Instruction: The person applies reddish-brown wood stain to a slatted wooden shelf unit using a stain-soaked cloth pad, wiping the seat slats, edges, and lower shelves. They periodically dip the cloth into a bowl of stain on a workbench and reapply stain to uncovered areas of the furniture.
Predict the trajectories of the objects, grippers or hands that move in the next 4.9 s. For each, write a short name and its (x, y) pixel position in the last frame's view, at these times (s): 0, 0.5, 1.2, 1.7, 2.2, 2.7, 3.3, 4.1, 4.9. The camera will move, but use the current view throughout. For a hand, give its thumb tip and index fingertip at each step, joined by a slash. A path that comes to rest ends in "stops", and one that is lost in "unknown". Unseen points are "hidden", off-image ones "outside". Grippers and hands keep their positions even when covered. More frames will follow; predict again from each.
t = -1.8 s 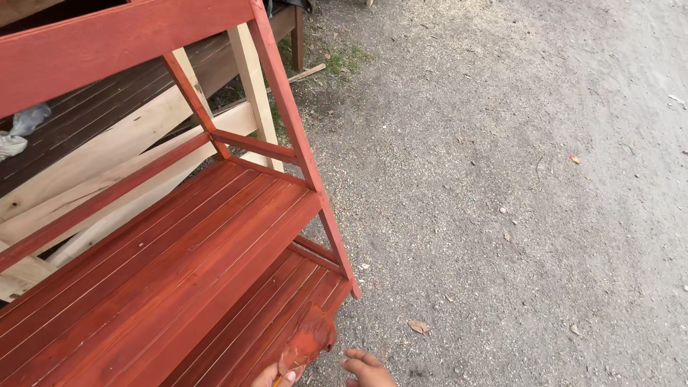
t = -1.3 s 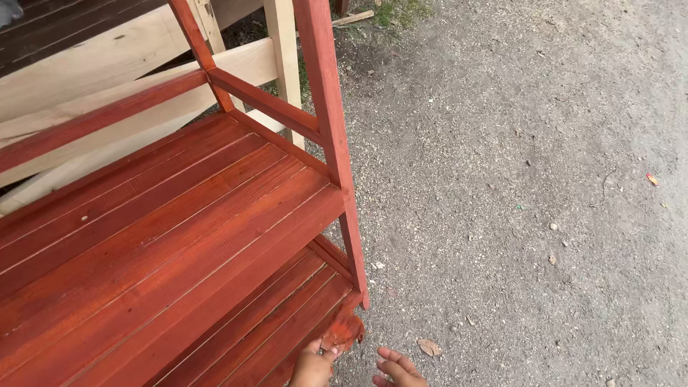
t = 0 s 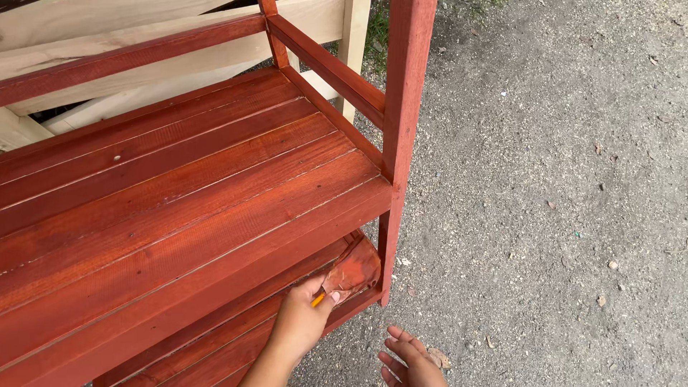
cloth-wrapped brush with yellow and black handle: (345, 276) (374, 298) (360, 255) (358, 256) (365, 245) (369, 300) (370, 295) (255, 73) outside
left hand: (342, 293)/(346, 279) (378, 302)/(375, 302) (355, 280)/(347, 249) (347, 296)/(346, 258) (350, 286)/(351, 246) (367, 314)/(362, 299) (359, 323)/(353, 293) (194, 67)/(237, 80) outside
right hand: (394, 340)/(390, 333) (418, 363)/(414, 355) (391, 342)/(386, 331) (395, 345)/(387, 334) (397, 341)/(388, 329) (406, 353)/(397, 342) (387, 308)/(374, 301) (388, 166)/(376, 173) (436, 106)/(422, 113)

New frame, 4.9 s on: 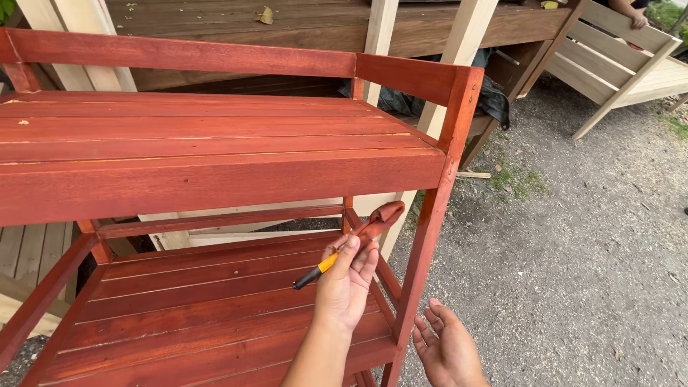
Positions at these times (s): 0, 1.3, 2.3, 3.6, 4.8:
cloth-wrapped brush with yellow and black handle: (355, 242) (387, 283) (373, 323) (391, 206) outside
left hand: (351, 240)/(349, 236) (384, 270)/(385, 279) (367, 307)/(374, 316) (389, 197)/(384, 200) outside
right hand: (437, 303)/(429, 302) (437, 274)/(431, 270) (439, 279)/(434, 280) (438, 273)/(432, 272) (246, 300)/(241, 294)

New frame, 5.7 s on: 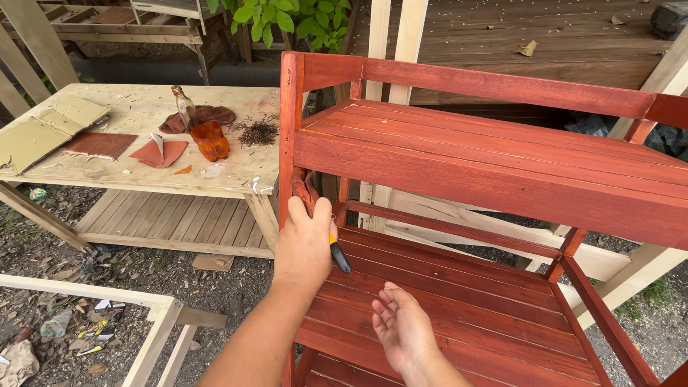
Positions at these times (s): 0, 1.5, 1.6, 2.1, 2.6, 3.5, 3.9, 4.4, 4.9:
cloth-wrapped brush with yellow and black handle: (315, 213) (310, 212) (310, 222) (308, 296) (303, 314) (290, 317) (299, 334) (278, 279) (179, 246)
left hand: (327, 229)/(321, 218) (318, 229)/(313, 212) (316, 243)/(310, 229) (313, 315)/(314, 297) (302, 327)/(306, 310) (286, 344)/(297, 317) (298, 355)/(305, 340) (281, 282)/(283, 269) (173, 247)/(178, 230)
right hand: (391, 289)/(388, 284) (380, 287)/(378, 282) (383, 289)/(381, 284) (394, 293)/(393, 289) (392, 295)/(389, 290) (406, 303)/(404, 298) (404, 302)/(401, 297) (361, 281)/(360, 274) (282, 285)/(285, 279)

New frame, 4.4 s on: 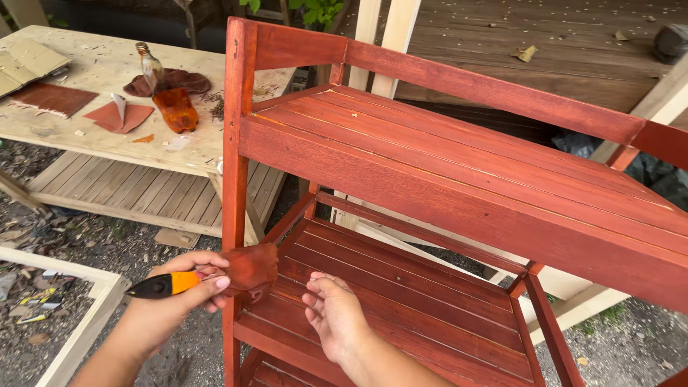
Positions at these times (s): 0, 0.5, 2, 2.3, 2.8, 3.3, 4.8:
cloth-wrapped brush with yellow and black handle: (218, 276) (113, 228) (188, 117) (198, 123) (177, 108) (157, 122) (275, 324)
left hand: (221, 281)/(226, 265) (105, 229)/(115, 209) (192, 116)/(190, 113) (198, 126)/(200, 123) (178, 102)/(177, 111) (135, 115)/(139, 122) (284, 340)/(286, 326)
right hand: (313, 284)/(314, 276) (224, 282)/(230, 276) (267, 205)/(264, 208) (271, 213)/(269, 216) (257, 201)/(256, 205) (244, 197)/(246, 201) (363, 309)/(363, 306)

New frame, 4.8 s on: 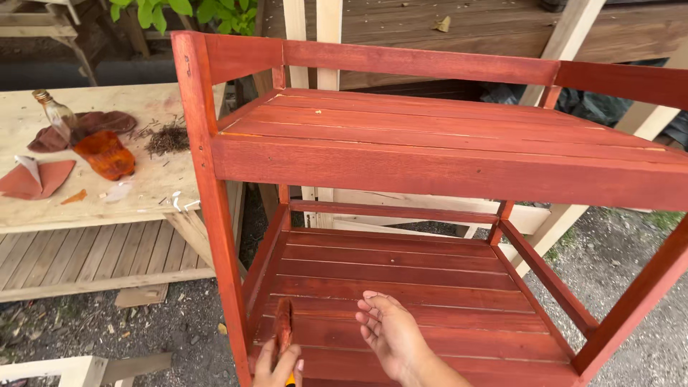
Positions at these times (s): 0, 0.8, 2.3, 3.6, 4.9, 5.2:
cloth-wrapped brush with yellow and black handle: (284, 346) (278, 322) hidden (292, 222) (257, 332) (263, 329)
left hand: (298, 359)/(297, 344) (291, 328)/(287, 314) (304, 246)/(301, 234) (297, 236)/(298, 217) (267, 331)/(263, 320) (273, 328)/(269, 316)
right hand: (371, 300)/(369, 298) (370, 303)/(365, 305) (372, 305)/(370, 304) (390, 296)/(384, 295) (371, 308)/(361, 309) (353, 314)/(346, 315)

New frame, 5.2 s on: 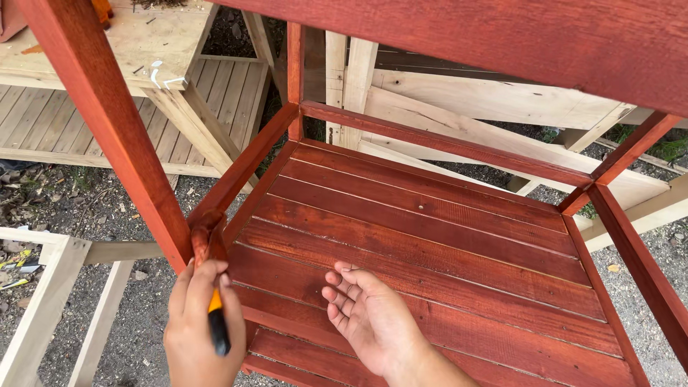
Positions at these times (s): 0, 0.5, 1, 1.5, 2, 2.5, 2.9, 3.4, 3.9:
cloth-wrapped brush with yellow and black handle: (211, 271) (211, 266) (236, 221) (293, 154) (307, 173) (324, 196) (375, 243) (599, 347) (634, 375)
left hand: (228, 272)/(222, 256) (227, 268)/(219, 253) (248, 234)/(242, 221) (296, 155)/(293, 143) (331, 127)/(329, 115) (316, 182)/(321, 183) (365, 230)/(367, 227) (593, 338)/(597, 327) (646, 361)/(653, 356)
right hand: (348, 271)/(339, 269) (355, 271)/(346, 270) (373, 265)/(364, 262) (380, 266)/(372, 259) (402, 274)/(392, 269) (410, 274)/(401, 271) (478, 328)/(470, 317) outside outside

